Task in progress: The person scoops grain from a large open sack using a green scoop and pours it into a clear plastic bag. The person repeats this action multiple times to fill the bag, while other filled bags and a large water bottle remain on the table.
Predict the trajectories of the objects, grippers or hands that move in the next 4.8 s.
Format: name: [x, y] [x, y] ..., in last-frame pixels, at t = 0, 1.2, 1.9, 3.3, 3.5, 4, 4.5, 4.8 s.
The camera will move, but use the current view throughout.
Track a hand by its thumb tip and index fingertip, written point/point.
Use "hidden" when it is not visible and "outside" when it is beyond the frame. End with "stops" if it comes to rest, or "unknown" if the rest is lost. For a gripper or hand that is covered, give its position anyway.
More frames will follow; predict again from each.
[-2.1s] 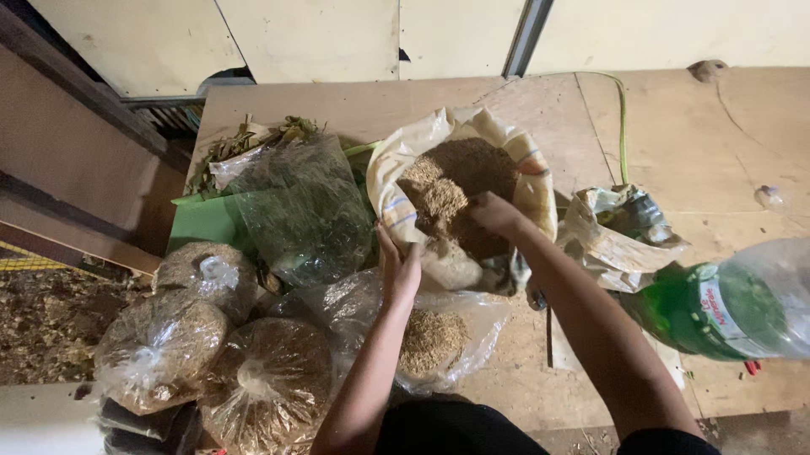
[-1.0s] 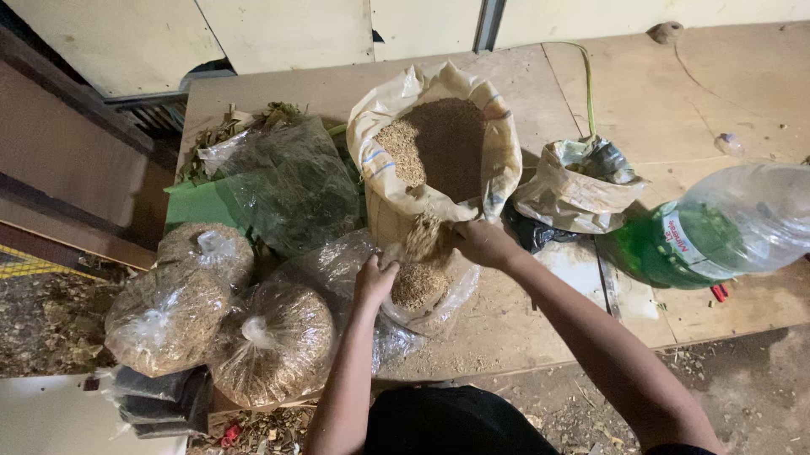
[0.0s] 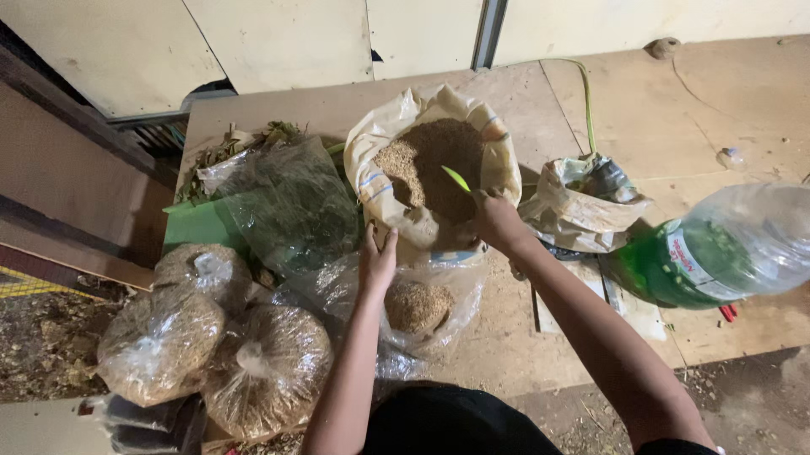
green plastic scoop: [458, 179] hidden hidden [422, 260] [418, 241] [465, 184] [443, 186] [429, 197]
left hand: [394, 229]/[369, 222] [404, 216]/[397, 220] [405, 221]/[393, 214] [378, 254]/[376, 258] [378, 254]/[376, 260] [393, 221]/[371, 217] [389, 199]/[370, 193] [398, 201]/[385, 195]
right hand: [463, 226]/[472, 194] [430, 217]/[437, 223] [426, 207]/[427, 207] [445, 260]/[434, 253] [446, 246]/[445, 241] [479, 203]/[486, 205] [452, 199]/[459, 200] [428, 205]/[440, 208]

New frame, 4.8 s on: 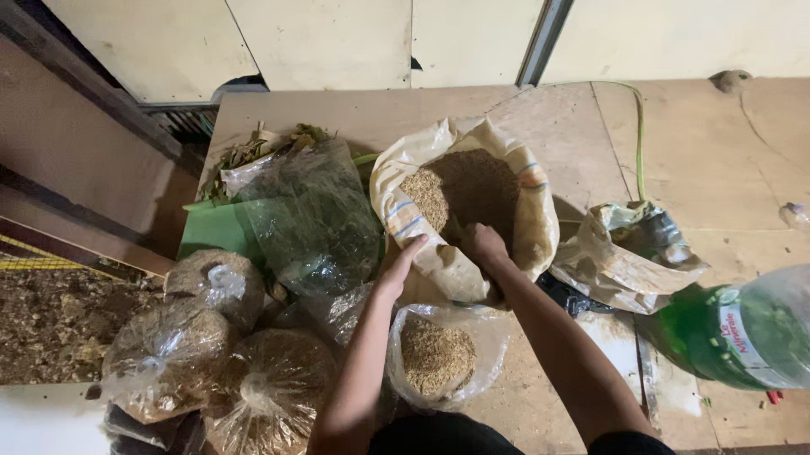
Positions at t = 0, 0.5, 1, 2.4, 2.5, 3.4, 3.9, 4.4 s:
green plastic scoop: [457, 230] [448, 221] [438, 211] [455, 273] [466, 246] [453, 238] hidden hidden
left hand: [425, 238]/[411, 226] [432, 244]/[410, 228] [412, 260]/[391, 235] [411, 284]/[398, 265] [409, 280]/[396, 261] [421, 246]/[401, 235] [423, 247]/[408, 237] [421, 252]/[401, 241]
right hand: [456, 240]/[468, 243] [449, 236]/[453, 240] [462, 223]/[460, 222] [490, 292]/[489, 286] [498, 271]/[496, 267] [474, 249]/[477, 255] [454, 254]/[457, 251] [455, 258]/[450, 252]

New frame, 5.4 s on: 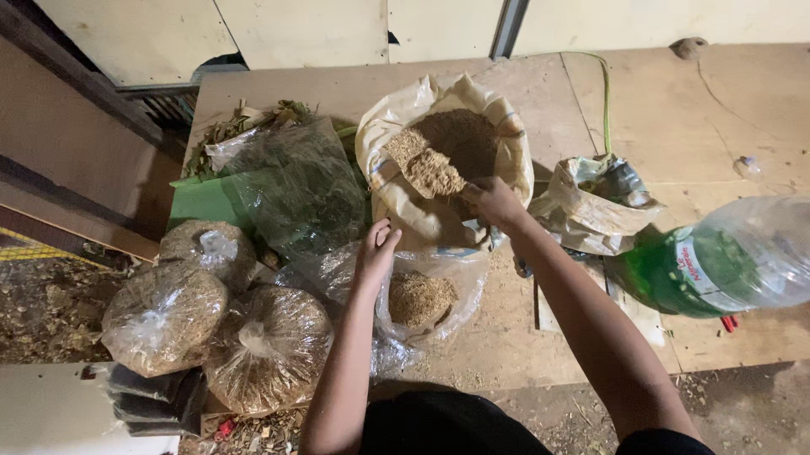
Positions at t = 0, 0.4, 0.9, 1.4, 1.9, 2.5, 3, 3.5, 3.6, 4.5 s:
green plastic scoop: [437, 176] [426, 218] [426, 263] [474, 187] [455, 189] [436, 184] [420, 180] [441, 167] [440, 181] [449, 234]
left hand: [397, 231]/[386, 221] [383, 237]/[378, 231] [383, 230]/[379, 215] [389, 216]/[381, 209] [412, 202]/[390, 202] [409, 198]/[394, 192] [395, 203]/[400, 204] [388, 222]/[368, 210] [385, 224]/[366, 208] [386, 232]/[377, 217]
right hand: [467, 189]/[465, 192] [454, 229]/[455, 237] [454, 261]/[457, 261] [485, 204]/[499, 208] [470, 201]/[472, 206] [434, 205]/[436, 205] [441, 188]/[437, 188] [470, 181]/[468, 183] [473, 194]/[468, 190] [480, 239]/[483, 243]

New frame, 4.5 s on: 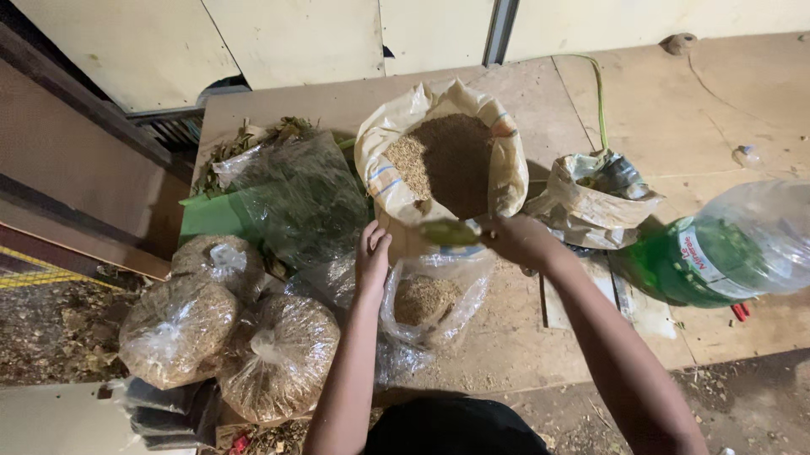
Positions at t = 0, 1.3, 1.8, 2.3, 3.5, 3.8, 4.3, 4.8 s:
green plastic scoop: [447, 233] [471, 146] [472, 161] [483, 156] [451, 189] [446, 196] [463, 193] hidden
left hand: [386, 235]/[377, 222] [421, 176]/[426, 147] [453, 167]/[457, 160] [469, 174]/[472, 168] [437, 189]/[433, 179] [423, 183]/[416, 160] [442, 189]/[419, 168] [454, 180]/[443, 162]
right hand: [477, 236]/[481, 240] [465, 173]/[468, 178] [466, 195]/[482, 177] [478, 183]/[479, 187] [460, 208]/[463, 211] [464, 213]/[468, 213] [467, 213]/[471, 217] [457, 205]/[452, 216]

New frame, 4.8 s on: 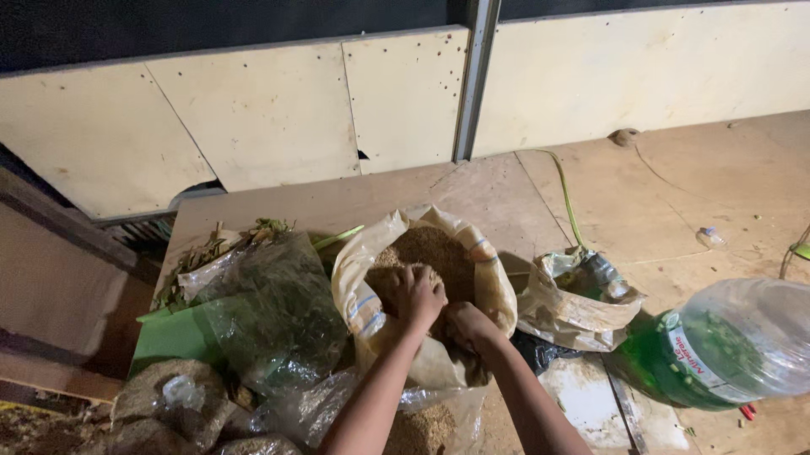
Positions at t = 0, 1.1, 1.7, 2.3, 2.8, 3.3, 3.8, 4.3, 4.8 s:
green plastic scoop: hidden [437, 285] [416, 386] [435, 407] [462, 310] [446, 304] [432, 299] [419, 294] [420, 326]
left hand: [441, 285]/[428, 267] [395, 302]/[391, 284] [386, 398]/[380, 393] [379, 373]/[374, 376] [376, 323]/[364, 312] [407, 322]/[387, 286] [378, 313]/[368, 282] [373, 324]/[354, 300] [371, 344]/[358, 324]
right hand: [445, 310]/[441, 323] [460, 305]/[464, 320] [453, 411]/[452, 422] [456, 421]/[460, 422] [473, 337]/[486, 345] [438, 315]/[438, 314] [438, 319]/[432, 328] [448, 303]/[442, 314] [459, 340]/[453, 335]

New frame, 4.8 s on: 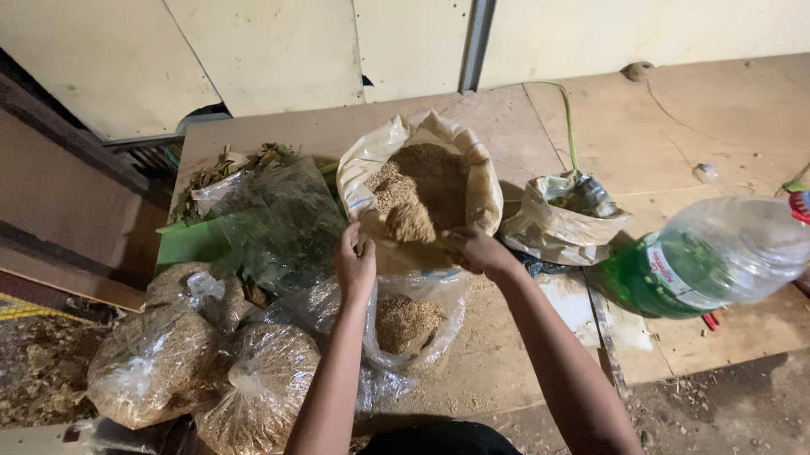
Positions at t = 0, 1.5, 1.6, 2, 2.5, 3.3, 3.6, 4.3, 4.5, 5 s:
green plastic scoop: [414, 226] [427, 200] [427, 201] [423, 210] [426, 213] [431, 217] [414, 272] [438, 217] [456, 204] [431, 209]
left hand: [369, 240]/[358, 223] [390, 196]/[384, 186] [395, 193]/[384, 182] [420, 215]/[398, 191] [429, 206]/[419, 185] [373, 224]/[362, 198] [373, 234]/[366, 215] [380, 222]/[377, 208] [382, 211]/[381, 199] [388, 196]/[387, 185]
right hand: [449, 238]/[444, 237] [447, 230]/[454, 218] [444, 229]/[452, 219] [426, 232]/[438, 232] [428, 234]/[430, 243] [455, 239]/[446, 243] [440, 287]/[441, 296] [471, 234]/[475, 240] [467, 220]/[472, 225] [430, 236]/[436, 240]

